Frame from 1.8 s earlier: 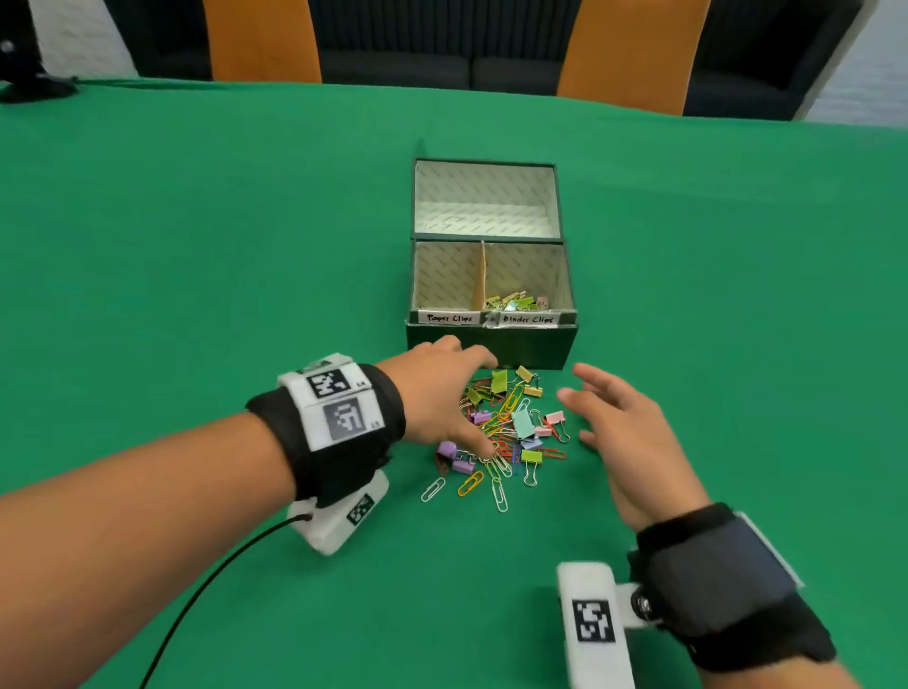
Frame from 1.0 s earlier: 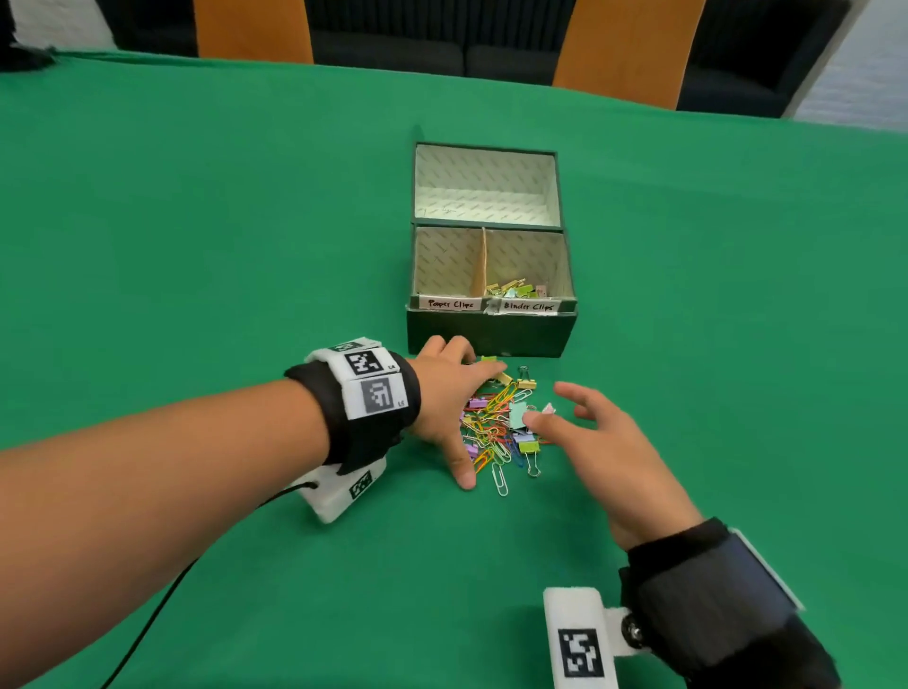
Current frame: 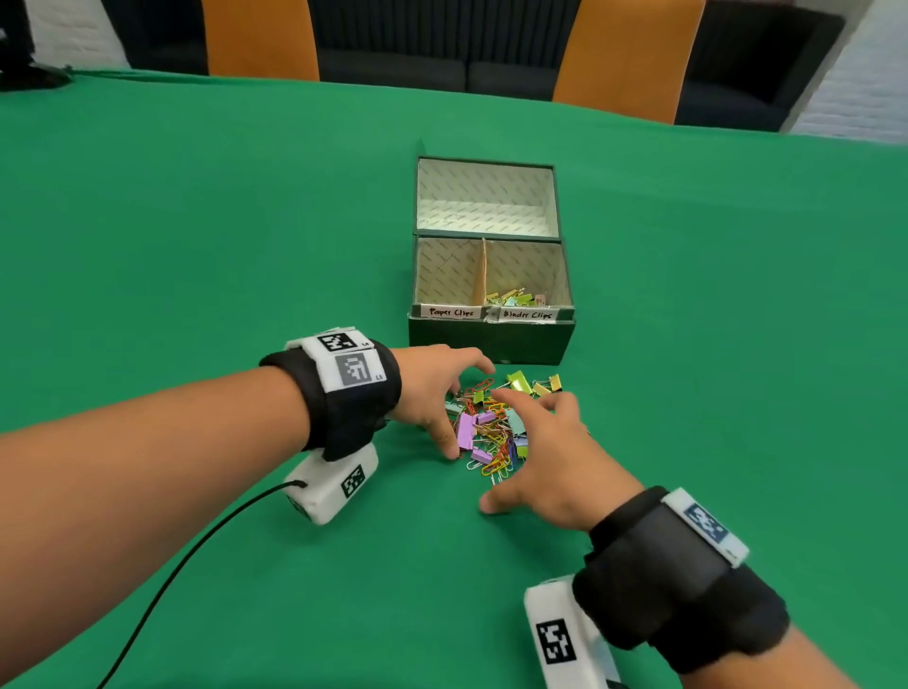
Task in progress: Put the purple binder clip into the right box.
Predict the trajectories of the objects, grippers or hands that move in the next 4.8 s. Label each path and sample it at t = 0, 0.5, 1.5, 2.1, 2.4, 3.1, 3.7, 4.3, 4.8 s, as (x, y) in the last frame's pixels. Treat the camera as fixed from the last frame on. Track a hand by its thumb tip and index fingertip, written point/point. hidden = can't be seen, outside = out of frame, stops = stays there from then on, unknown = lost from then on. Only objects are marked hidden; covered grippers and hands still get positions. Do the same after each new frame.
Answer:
pile of mixed colored clips: (495, 426) (504, 432) (493, 419) (490, 409) (482, 406) (482, 423) (497, 441) (497, 441) (481, 424)
large purple binder clip: (465, 432) (463, 429) (459, 423) (465, 398) (478, 403) (473, 407) (556, 365) (503, 416) (500, 412)
lime green binder clip: (525, 454) (521, 456) (522, 451) (504, 473) stops
large light blue binder clip: (515, 420) (515, 420) (516, 420) hidden hidden hidden (535, 466) (535, 466) hidden
large lime green binder clip: (519, 382) (520, 384) (496, 385) (496, 396) (496, 394) (496, 395) (537, 366) (449, 372) (401, 370)
yellow binder clip: hidden hidden hidden hidden hidden hidden (510, 379) (443, 406) (394, 399)
yellow paper clips: hidden hidden hidden hidden hidden hidden hidden (475, 401) (422, 383)
left hand: (457, 457)/(492, 370) (492, 495)/(487, 408) (450, 470)/(475, 362) (483, 444)/(490, 382) (477, 437)/(493, 386) (444, 396)/(461, 385) (467, 355)/(484, 357) (448, 348)/(487, 347) (403, 344)/(437, 344)
right hand: (476, 508)/(490, 386) (487, 415)/(519, 366) (492, 507)/(536, 384) (475, 456)/(494, 388) (445, 460)/(478, 391) (472, 438)/(476, 403) (517, 405)/(519, 369) (448, 379)/(439, 328) (474, 510)/(506, 398)

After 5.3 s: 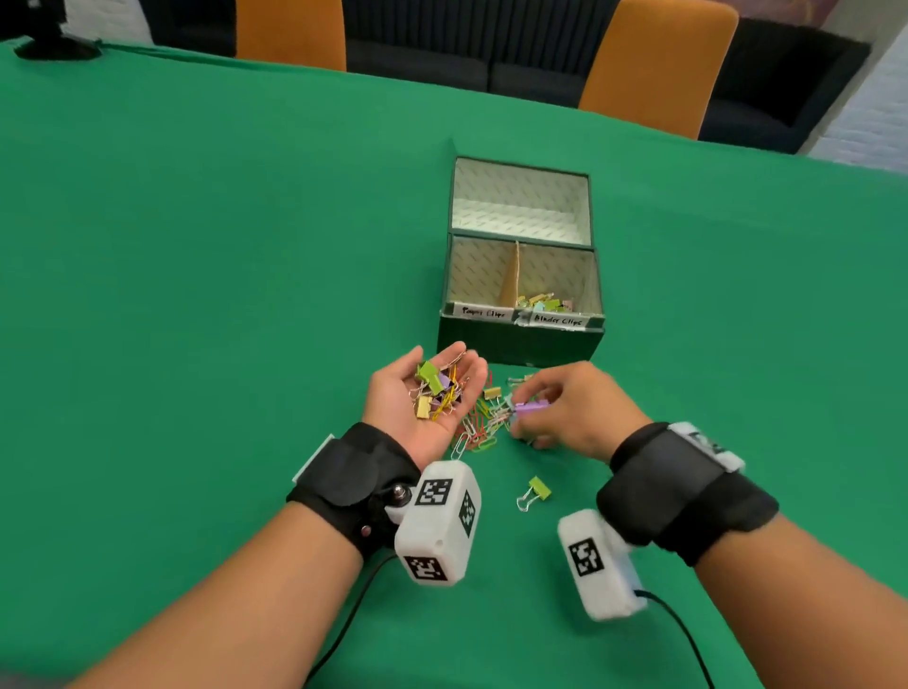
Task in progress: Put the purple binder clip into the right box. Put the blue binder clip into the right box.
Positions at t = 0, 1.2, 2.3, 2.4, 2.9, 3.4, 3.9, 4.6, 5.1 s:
pile of mixed colored clips: (490, 418) (508, 412) stops
large purple binder clip: (531, 406) (452, 377) (462, 352) (462, 351) (475, 359) (472, 356) (528, 251) hidden hidden
large light blue binder clip: hidden (434, 397) (445, 369) (446, 369) (459, 378) stops
large lime green binder clip: (430, 376) (434, 365) (445, 341) (446, 340) (458, 350) (449, 347) (457, 345) stops
left hand: (428, 348)/(468, 351) (437, 340)/(474, 341) (449, 317)/(483, 316) (450, 316)/(485, 315) (463, 329)/(494, 331) (458, 326)/(487, 329) (463, 321)/(496, 319) (464, 324)/(499, 323) (463, 328)/(502, 329)
right hand: (511, 434)/(515, 414) (524, 509)/(518, 478) (559, 257)/(557, 256) (544, 278)/(549, 266) (478, 383)/(458, 350) (472, 373)/(452, 346) (528, 255)/(527, 237) (510, 299)/(512, 286) (478, 357)/(467, 343)

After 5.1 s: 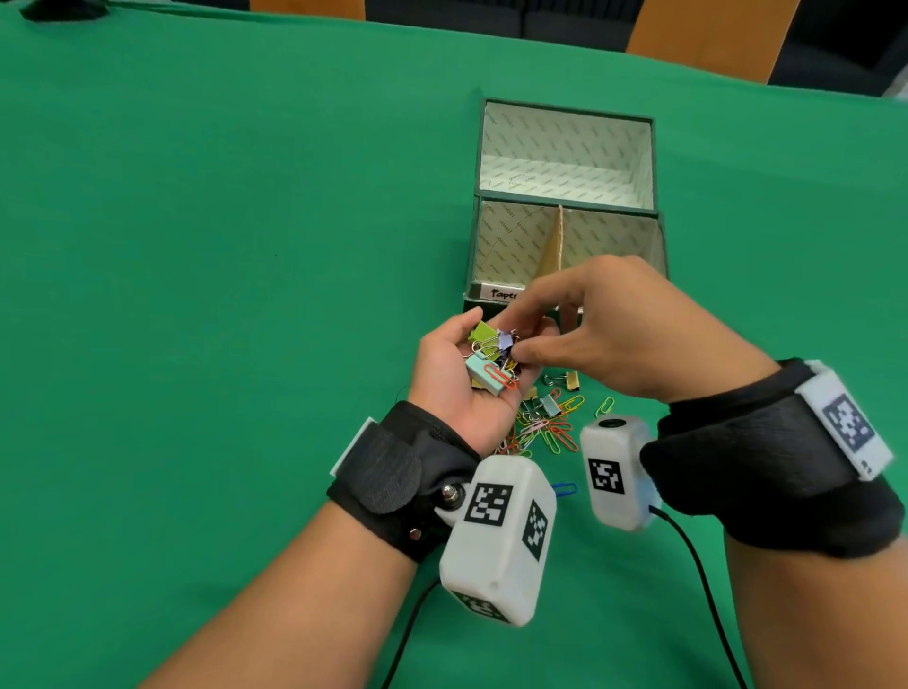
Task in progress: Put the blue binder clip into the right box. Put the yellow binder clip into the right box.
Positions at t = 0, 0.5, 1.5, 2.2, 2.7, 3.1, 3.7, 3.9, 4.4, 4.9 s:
small lavender-blue binder clip: (505, 341) (488, 348) hidden hidden hidden (611, 287) (611, 287) (611, 287) (611, 287) hidden
large light blue binder clip: (485, 374) (487, 377) (486, 371) (491, 356) (508, 334) (623, 218) hidden hidden hidden hidden
small pink binder clip: hidden (497, 325) (496, 324) (491, 323) (487, 323) (496, 324) (524, 331) (524, 325) (598, 266) hidden
large lime green binder clip: (484, 337) (481, 334) (484, 338) (475, 334) (481, 338) (488, 341) (510, 345) (508, 341) (495, 339) (497, 338)
yellow binder clip: hidden hidden hidden (477, 377) (477, 377) (481, 380) (496, 389) stops
yellow paper clips: hidden hidden hidden hidden (500, 371) (510, 358) (528, 377) (527, 369) (522, 354) (520, 357)
left hand: (490, 312)/(540, 315) (485, 313)/(519, 309) (489, 309)/(532, 310) (481, 309)/(507, 310) (484, 310)/(526, 311) (489, 310)/(537, 312) (522, 316)/(551, 308) (522, 312)/(555, 307) (495, 310)/(548, 315) (498, 308)/(531, 302)
right hand: (510, 351)/(495, 334) (481, 357)/(459, 313) (561, 264)/(560, 260) (510, 356)/(480, 338) (500, 342)/(499, 331) (609, 226)/(618, 199) (522, 323)/(496, 304) (528, 311)/(514, 304) (605, 233)/(606, 228) (484, 347)/(484, 316)

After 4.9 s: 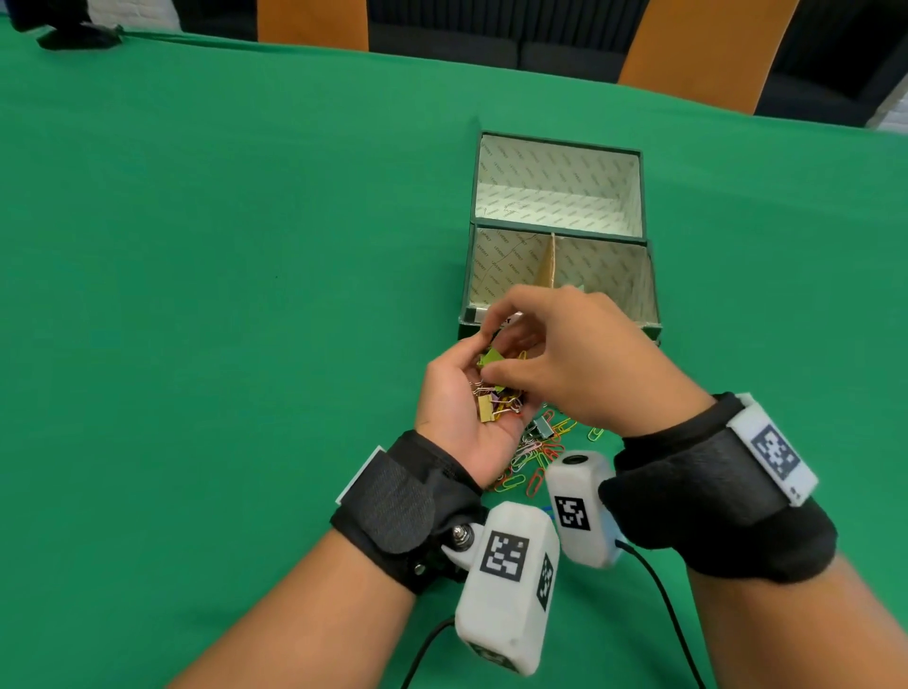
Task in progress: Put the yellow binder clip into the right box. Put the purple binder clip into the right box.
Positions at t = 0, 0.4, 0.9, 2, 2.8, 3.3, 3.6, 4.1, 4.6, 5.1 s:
large lime green binder clip: (491, 361) (500, 323) (539, 295) hidden hidden hidden hidden hidden hidden hidden
small lime green binder clip: (497, 378) (497, 377) (501, 377) (497, 377) (520, 299) hidden hidden hidden hidden hidden
small purple binder clip: (506, 371) (506, 370) (486, 367) (480, 371) (482, 365) (486, 366) (489, 368) (502, 346) hidden hidden
yellow paper clips: (513, 380) (511, 383) (509, 370) (497, 400) (501, 374) (503, 377) (502, 400) (501, 383) (507, 374) (516, 363)
left hand: (492, 331)/(524, 327) (484, 334)/(524, 322) (488, 335)/(539, 335) (484, 339)/(524, 338) (478, 333)/(525, 330) (482, 337)/(531, 334) (490, 340)/(520, 336) (487, 338)/(528, 329) (489, 337)/(544, 337) (477, 328)/(542, 328)
right hand: (477, 370)/(478, 340) (487, 329)/(494, 304) (546, 268)/(546, 255) (485, 371)/(478, 366) (510, 305)/(513, 287) (572, 259)/(575, 273) (475, 358)/(480, 348) (494, 339)/(495, 326) (573, 276)/(582, 275) (461, 376)/(489, 367)

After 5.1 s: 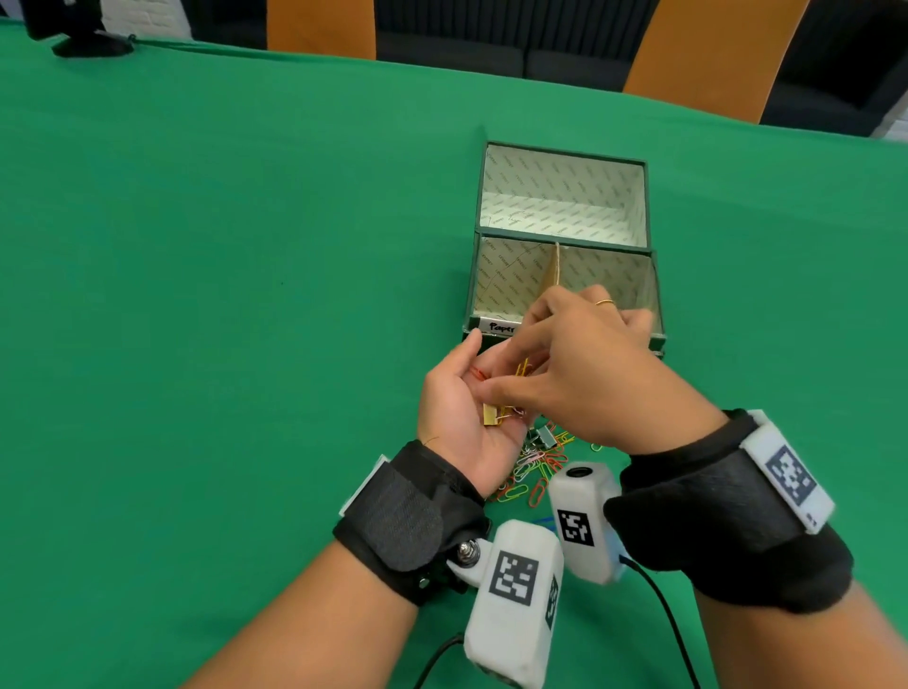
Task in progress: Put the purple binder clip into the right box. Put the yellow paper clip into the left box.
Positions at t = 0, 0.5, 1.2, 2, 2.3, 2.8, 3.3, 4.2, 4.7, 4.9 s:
yellow binder clip: (490, 415) (492, 391) (496, 355) hidden hidden hidden hidden hidden hidden hidden
small purple binder clip: (478, 393) (473, 394) (481, 401) (480, 400) (482, 396) (487, 354) hidden hidden hidden hidden
small pink binder clip: hidden hidden (513, 402) (511, 402) (512, 402) (514, 401) (515, 401) (506, 390) (502, 395) (524, 377)
yellow paper clips: (519, 372) (509, 373) (501, 392) (500, 383) (504, 383) (494, 393) (501, 384) (491, 383) (481, 387) (482, 387)
left hand: (480, 337)/(546, 339) (478, 349)/(520, 339) (482, 350)/(522, 340) (484, 348)/(542, 348) (486, 350)/(529, 344) (480, 348)/(523, 338) (483, 348)/(540, 346) (479, 348)/(538, 339) (482, 352)/(531, 366) (479, 351)/(540, 346)
right hand: (465, 385)/(492, 376) (461, 398)/(482, 380) (489, 356)/(483, 350) (597, 288)/(601, 279) (471, 395)/(477, 378) (475, 366)/(477, 351) (592, 303)/(599, 291) (509, 366)/(512, 362) (484, 398)/(483, 381) (498, 355)/(492, 350)

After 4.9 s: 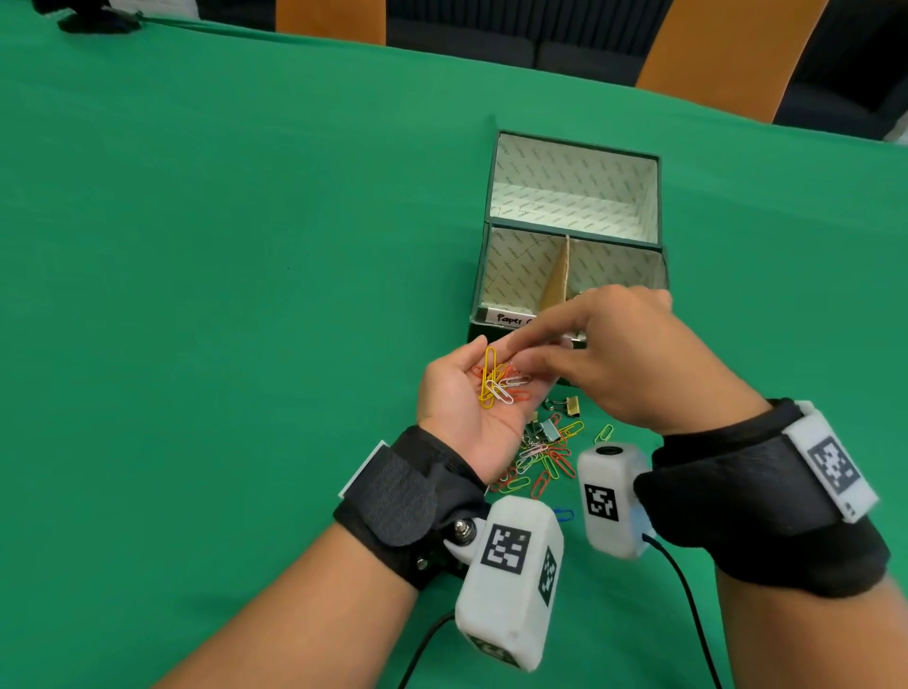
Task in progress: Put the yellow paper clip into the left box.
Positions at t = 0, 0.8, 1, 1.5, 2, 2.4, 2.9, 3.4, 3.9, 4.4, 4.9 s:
small pink binder clip: (531, 369) (613, 306) hidden hidden hidden hidden hidden hidden hidden hidden hidden
white paper clips: (505, 389) (508, 389) (508, 381) (494, 378) (538, 301) (527, 287) hidden hidden hidden hidden hidden
red paper clip: (519, 395) (522, 397) (522, 391) (512, 380) (503, 368) (499, 366) (497, 369) hidden hidden hidden (505, 382)
left hand: (486, 342)/(548, 338) (491, 340)/(550, 337) (490, 334)/(541, 329) (485, 336)/(510, 344) (481, 331)/(532, 324) (483, 331)/(532, 324) (465, 327)/(510, 330) (472, 328)/(506, 334) (465, 331)/(521, 331) stops
right hand: (506, 346)/(500, 341) (608, 289)/(606, 280) (571, 300)/(565, 293) (492, 386)/(474, 363) (526, 319)/(527, 303) (523, 282)/(527, 270) (493, 402)/(463, 353) (482, 404)/(474, 376) (482, 402)/(465, 377) (491, 378)/(484, 364) (506, 304)/(505, 276)

